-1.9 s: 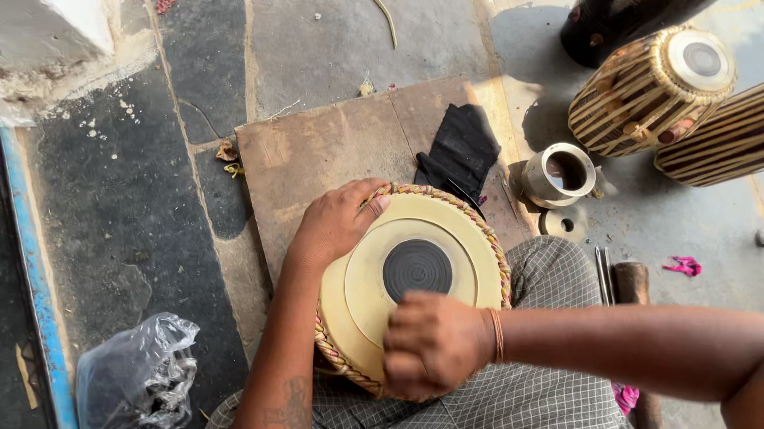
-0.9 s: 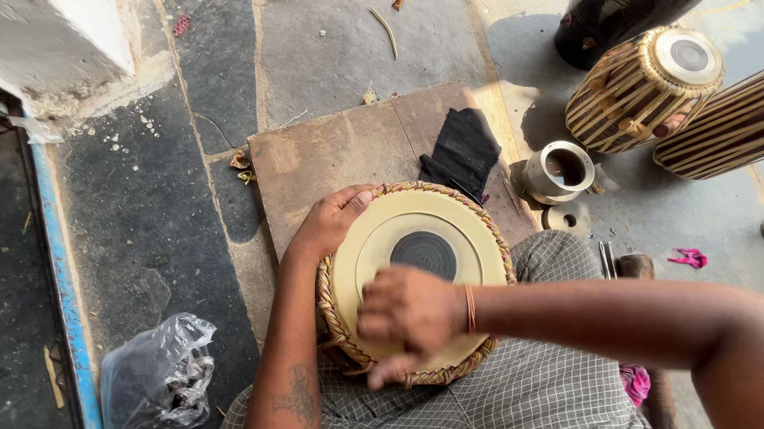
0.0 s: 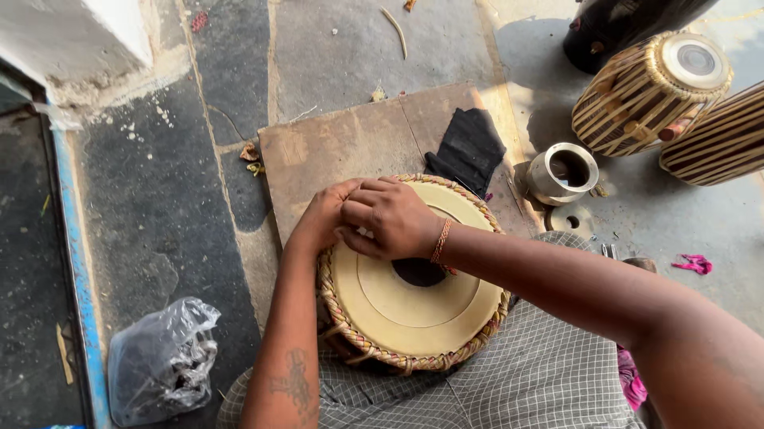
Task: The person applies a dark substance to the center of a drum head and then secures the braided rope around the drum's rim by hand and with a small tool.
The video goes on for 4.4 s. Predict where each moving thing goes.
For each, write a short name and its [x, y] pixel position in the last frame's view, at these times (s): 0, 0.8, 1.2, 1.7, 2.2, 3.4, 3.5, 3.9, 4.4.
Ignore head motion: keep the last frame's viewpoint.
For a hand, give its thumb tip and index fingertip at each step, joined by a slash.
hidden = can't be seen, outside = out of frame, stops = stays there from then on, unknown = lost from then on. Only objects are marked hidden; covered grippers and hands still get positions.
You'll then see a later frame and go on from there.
left hand: [367, 189]/[377, 188] [394, 220]/[382, 170] [395, 226]/[384, 176] [399, 225]/[386, 174] [389, 209]/[363, 171] [369, 198]/[357, 188] [364, 193]/[354, 185] [357, 186]/[355, 185] [344, 189]/[335, 196]
right hand: [345, 253]/[356, 237] [395, 336]/[417, 330] [408, 308]/[425, 296] [396, 251]/[412, 238] [394, 325]/[413, 313] [367, 236]/[384, 220] [376, 329]/[389, 304] [363, 310]/[370, 287] [388, 197]/[406, 196]

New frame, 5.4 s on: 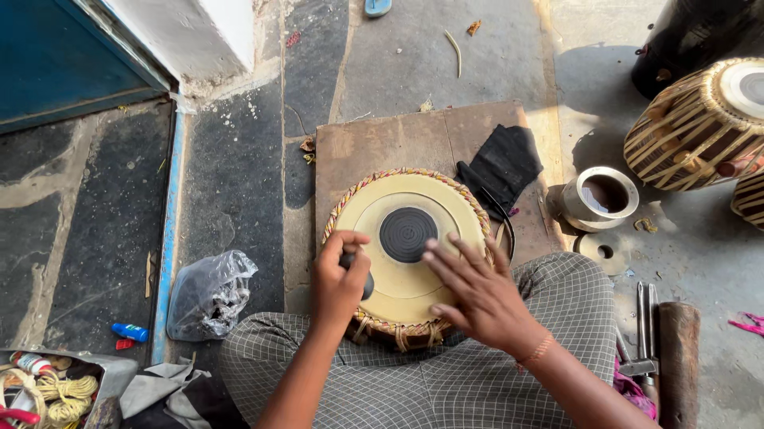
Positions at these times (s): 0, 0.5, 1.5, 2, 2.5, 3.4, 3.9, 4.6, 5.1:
tabla drum with cream head, black center and braided rim: [407, 257] [384, 263] [374, 256] [375, 253] [372, 256] [377, 260] [382, 256] [380, 261] [378, 261]
left hand: [364, 251]/[366, 239] [365, 185]/[372, 185] [391, 163]/[370, 171] [403, 157]/[382, 164] [420, 169]/[396, 176] [395, 161]/[378, 173] [394, 154]/[377, 165] [377, 155]/[356, 166] [441, 198]/[419, 194]
right hand: [440, 308]/[445, 245] [439, 212]/[438, 192] [429, 215]/[424, 198] [433, 207]/[430, 180] [430, 207]/[429, 179] [433, 212]/[430, 185] [442, 208]/[436, 182] [442, 213]/[434, 187] [442, 202]/[436, 180]

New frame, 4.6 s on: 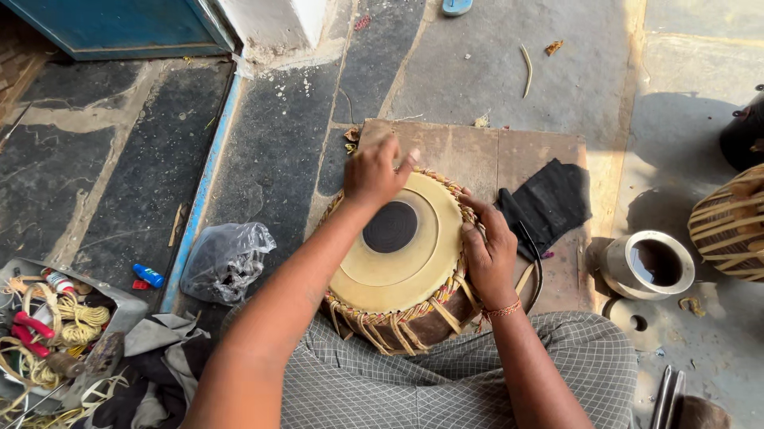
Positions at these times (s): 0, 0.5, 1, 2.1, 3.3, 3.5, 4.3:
tabla drum with cream head, black center and braided rim: [396, 259] [394, 260] [399, 265] [403, 255] [402, 272] [405, 264] [411, 279]
left hand: [420, 151]/[398, 158] [475, 208]/[453, 199] [435, 150]/[409, 159] [461, 173]/[431, 169] [449, 172]/[427, 176] [476, 223]/[457, 217] [456, 185]/[437, 189]
right hand: [471, 224]/[469, 195] [475, 212]/[475, 187] [479, 223]/[477, 193] [479, 224]/[481, 190] [476, 229]/[477, 194] [480, 228]/[479, 193] [498, 241]/[494, 212]

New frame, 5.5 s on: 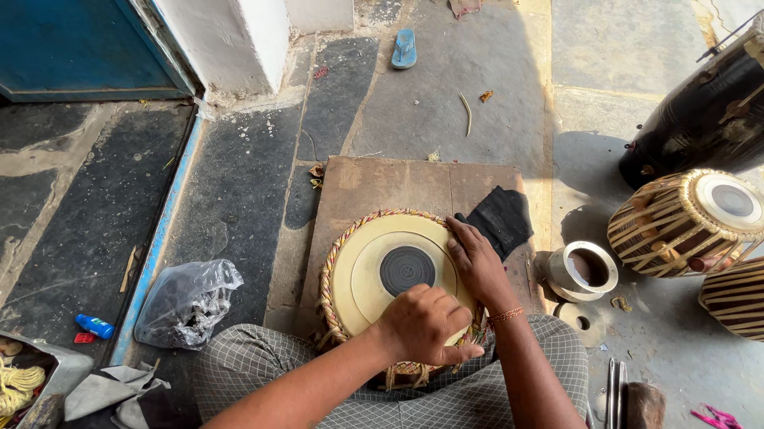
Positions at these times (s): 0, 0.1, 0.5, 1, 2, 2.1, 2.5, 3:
tabla drum with cream head, black center and braided rim: [400, 296] [399, 293] [399, 296] [402, 299] [398, 300] [398, 300] [392, 292] [378, 294]
left hand: [450, 276]/[421, 252] [433, 245]/[404, 230] [442, 273]/[418, 243] [479, 302]/[457, 276] [441, 259]/[438, 213] [392, 223]/[380, 194] [381, 227]/[385, 220] [377, 225]/[381, 224]
right hand: [449, 235]/[450, 213] [449, 239]/[450, 216] [452, 245]/[452, 222] [447, 244]/[445, 219] [406, 286]/[420, 252] [401, 287]/[420, 270] [357, 301]/[356, 283] [377, 234]/[378, 221]

